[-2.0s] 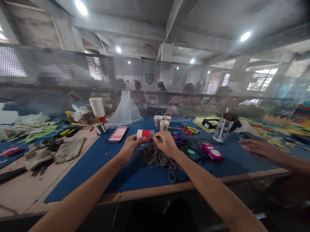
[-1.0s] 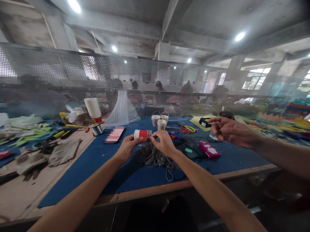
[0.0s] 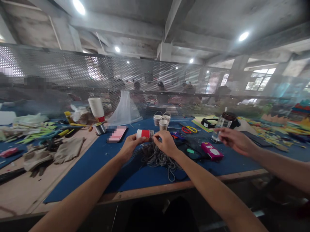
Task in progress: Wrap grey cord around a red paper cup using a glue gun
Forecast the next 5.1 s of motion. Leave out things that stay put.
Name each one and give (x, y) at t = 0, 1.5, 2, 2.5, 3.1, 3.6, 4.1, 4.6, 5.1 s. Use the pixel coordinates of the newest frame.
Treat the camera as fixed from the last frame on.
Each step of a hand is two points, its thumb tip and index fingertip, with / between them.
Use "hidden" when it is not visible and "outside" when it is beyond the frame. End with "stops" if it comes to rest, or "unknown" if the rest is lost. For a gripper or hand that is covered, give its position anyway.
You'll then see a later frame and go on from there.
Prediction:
grey cord: (160, 157) (160, 156) (159, 156) (159, 157) (151, 155) (158, 158) stops
right hand: (154, 138)/(154, 138) (154, 138)/(154, 138) (154, 138)/(154, 139) (154, 138)/(154, 139) (162, 184)/(160, 175) (154, 140)/(154, 141) stops

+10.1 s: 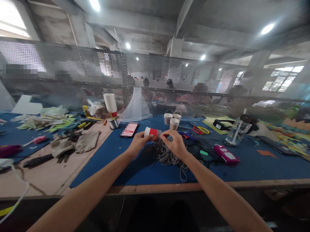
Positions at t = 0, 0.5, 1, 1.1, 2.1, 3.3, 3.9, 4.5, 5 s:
blue glue gun: (188, 135) (188, 135) (188, 135) (188, 135) (188, 135) (185, 129) (174, 123) (169, 126) (170, 128)
left hand: (154, 135)/(155, 135) (154, 135)/(154, 135) (152, 134)/(153, 134) (152, 134)/(152, 134) (150, 132)/(150, 132) (150, 132)/(150, 132) (150, 133)/(148, 133) (148, 131)/(148, 131) (147, 131)/(147, 131)
right hand: (162, 136)/(162, 138) (161, 138)/(161, 139) (161, 137)/(160, 138) (162, 137)/(160, 137) (167, 132)/(166, 133) (188, 134)/(188, 131) (177, 131)/(176, 129) (169, 132)/(169, 133) (167, 134)/(167, 136)

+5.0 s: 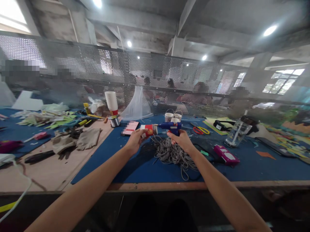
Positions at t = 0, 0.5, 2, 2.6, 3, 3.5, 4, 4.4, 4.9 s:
blue glue gun: (171, 127) (169, 130) (167, 133) stops
right hand: (168, 133)/(168, 135) (166, 135)/(170, 140) stops

